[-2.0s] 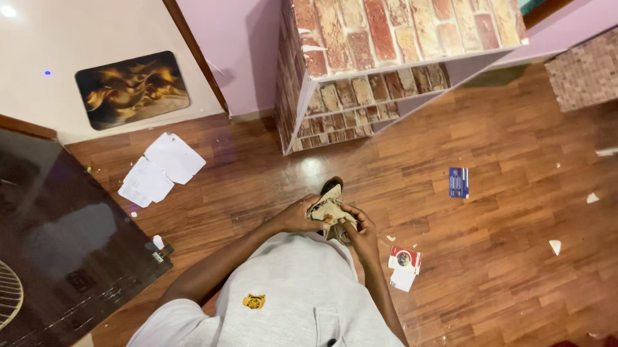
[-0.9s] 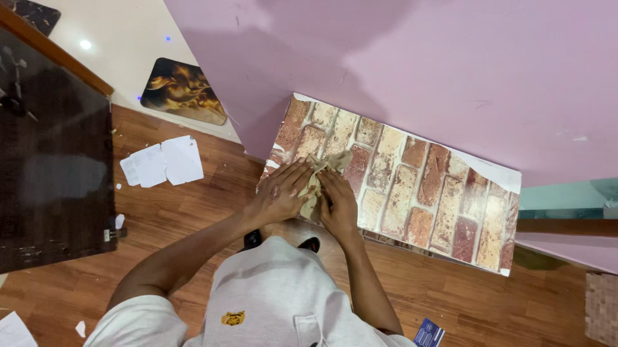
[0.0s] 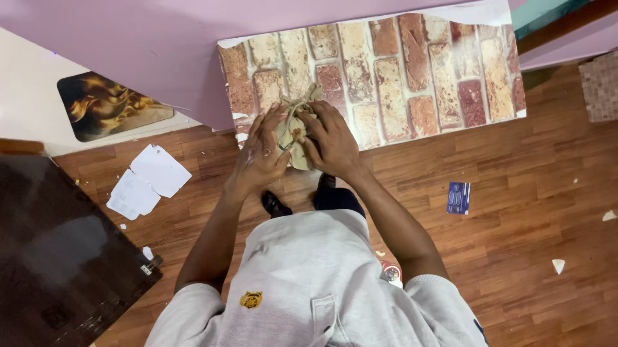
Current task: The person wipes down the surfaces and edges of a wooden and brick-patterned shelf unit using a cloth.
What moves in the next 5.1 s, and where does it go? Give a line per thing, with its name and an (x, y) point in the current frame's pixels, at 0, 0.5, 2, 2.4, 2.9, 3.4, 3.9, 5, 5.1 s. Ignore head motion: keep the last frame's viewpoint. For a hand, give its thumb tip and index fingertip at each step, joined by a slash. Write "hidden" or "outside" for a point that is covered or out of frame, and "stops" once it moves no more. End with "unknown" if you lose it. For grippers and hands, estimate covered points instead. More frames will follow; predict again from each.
crumpled beige cloth: (294, 129) (291, 132) (438, 105) (313, 136) (291, 147) (485, 110) (509, 61) (498, 59) (502, 37)
left hand: (291, 153)/(280, 112) (282, 146)/(286, 125) (407, 119)/(427, 109) (301, 153)/(308, 142) (293, 157)/(293, 146) (467, 128)/(483, 113) (495, 72)/(504, 59) (486, 72)/(498, 52) (487, 52)/(500, 28)
right hand: (300, 141)/(300, 111) (301, 153)/(299, 120) (439, 128)/(444, 113) (319, 163)/(322, 142) (308, 162)/(297, 147) (492, 128)/(491, 115) (516, 73)/(518, 58) (514, 70)/(509, 50) (517, 46)/(510, 26)

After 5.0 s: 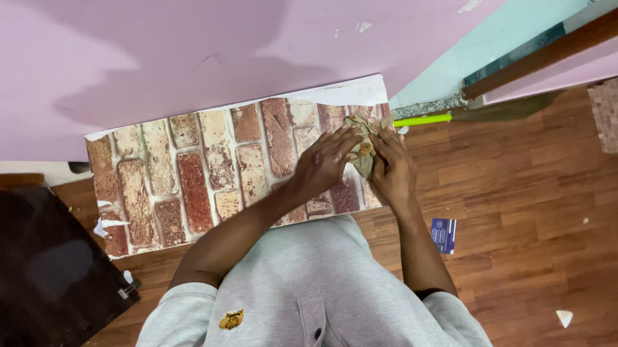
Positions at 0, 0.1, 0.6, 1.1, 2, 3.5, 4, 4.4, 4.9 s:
crumpled beige cloth: (363, 142) (364, 119) (368, 113) (299, 110) (250, 114) (301, 198) (152, 241) (111, 234) (111, 178)
left hand: (352, 154)/(362, 134) (353, 133)/(361, 111) (354, 125)/(365, 107) (289, 121)/(296, 107) (236, 134)/(249, 115) (283, 221)/(294, 207) (138, 260)/(143, 247) (105, 241)/(104, 230) (95, 182)/(99, 171)
right hand: (381, 153)/(371, 134) (382, 128)/(371, 109) (383, 128)/(374, 107) (313, 132)/(306, 99) (246, 139)/(256, 106) (307, 223)/(307, 200) (169, 259)/(152, 241) (129, 246)/(114, 228) (127, 186)/(117, 168)

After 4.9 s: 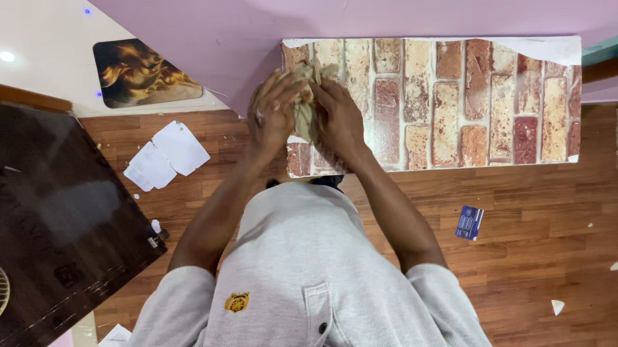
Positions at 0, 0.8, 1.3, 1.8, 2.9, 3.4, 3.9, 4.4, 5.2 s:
crumpled beige cloth: (307, 94) (298, 135) (351, 197) (391, 170) hidden (331, 172) (448, 165) (448, 167) (310, 179)
left hand: (288, 96)/(302, 84) (288, 152)/(294, 135) (347, 218)/(349, 209) (384, 174)/(388, 165) (317, 179)/(315, 177) (346, 179)/(343, 170) (440, 170)/(438, 158) (437, 169)/(441, 156) (314, 180)/(309, 172)
right hand: (319, 105)/(315, 85) (304, 156)/(310, 135) (366, 209)/(362, 199) (399, 170)/(397, 164) (322, 185)/(323, 167) (354, 178)/(345, 163) (464, 163)/(460, 154) (458, 166)/(458, 156) (312, 178)/(319, 174)

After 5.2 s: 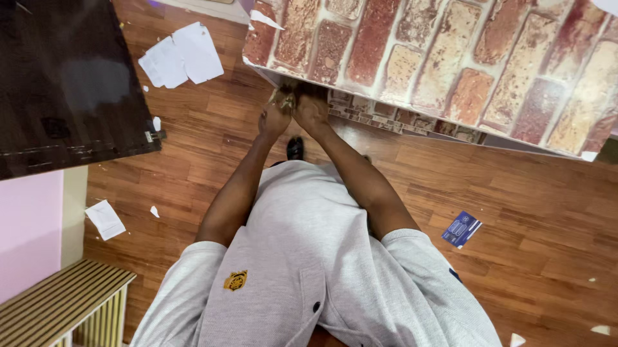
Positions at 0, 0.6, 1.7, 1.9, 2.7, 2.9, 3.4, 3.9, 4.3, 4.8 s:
crumpled beige cloth: (288, 99) (400, 124) (285, 98) (282, 96) (361, 113) (418, 127) (463, 139) (399, 121) (298, 96) (308, 102)
left hand: (291, 103)/(290, 93) (390, 135)/(400, 115) (297, 107)/(285, 90) (293, 104)/(282, 88) (379, 129)/(369, 111) (421, 143)/(414, 132) (451, 115)/(462, 115) (395, 117)/(394, 114) (296, 97)/(290, 97) (311, 109)/(308, 101)
right hand: (289, 98)/(298, 97) (410, 129)/(408, 122) (296, 101)/(299, 93) (296, 96)/(299, 90) (388, 120)/(385, 110) (439, 126)/(438, 127) (466, 133)/(467, 134) (409, 121)/(409, 123) (306, 105)/(310, 106) (321, 103)/(319, 97)

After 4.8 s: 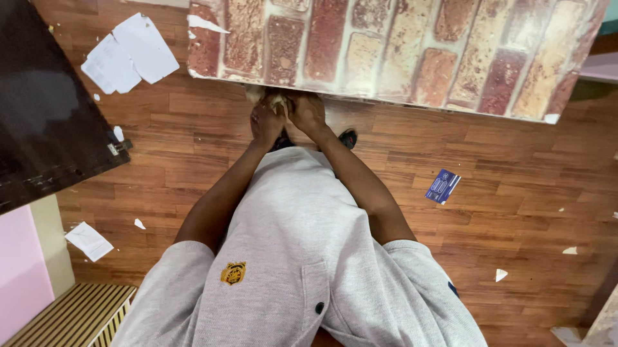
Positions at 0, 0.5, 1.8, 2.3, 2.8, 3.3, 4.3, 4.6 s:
crumpled beige cloth: (273, 99) (417, 113) (280, 109) (337, 153) (364, 190) (355, 201) (311, 201) (319, 196)
left hand: (278, 104)/(274, 97) (414, 124)/(412, 105) (285, 118)/(283, 111) (337, 159)/(334, 149) (364, 194)/(359, 183) (357, 201)/(351, 191) (307, 202)/(307, 193) (315, 197)/(315, 188)
right hand: (287, 100)/(284, 94) (429, 107)/(435, 108) (288, 125)/(287, 107) (337, 168)/(342, 153) (369, 199)/(370, 183) (356, 208)/(358, 189) (312, 213)/(315, 195) (318, 206)/(324, 190)

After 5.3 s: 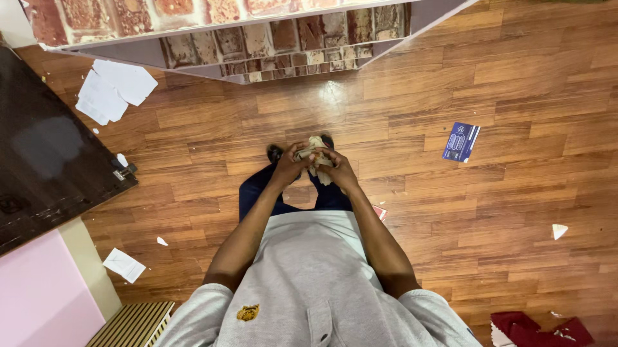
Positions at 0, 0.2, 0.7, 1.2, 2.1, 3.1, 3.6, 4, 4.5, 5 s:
crumpled beige cloth: (316, 157) (318, 156) (296, 156) (293, 107) (245, 49) (319, 46) (357, 32) (357, 25) (269, 38) (265, 45)
left hand: (314, 158)/(309, 146) (317, 156)/(311, 145) (295, 153)/(291, 144) (291, 107)/(288, 99) (245, 63)/(242, 57) (315, 75)/(314, 61) (345, 50)/(352, 41) (351, 38)/(355, 34) (263, 57)/(266, 46) (266, 58)/(265, 52)
right hand: (316, 166)/(316, 149) (318, 165)/(318, 148) (296, 162)/(295, 146) (293, 112)/(298, 98) (253, 66)/(250, 54) (331, 67)/(323, 58) (365, 53)/(357, 44) (362, 47)/(357, 40) (283, 62)/(272, 47) (282, 60)/(275, 54)

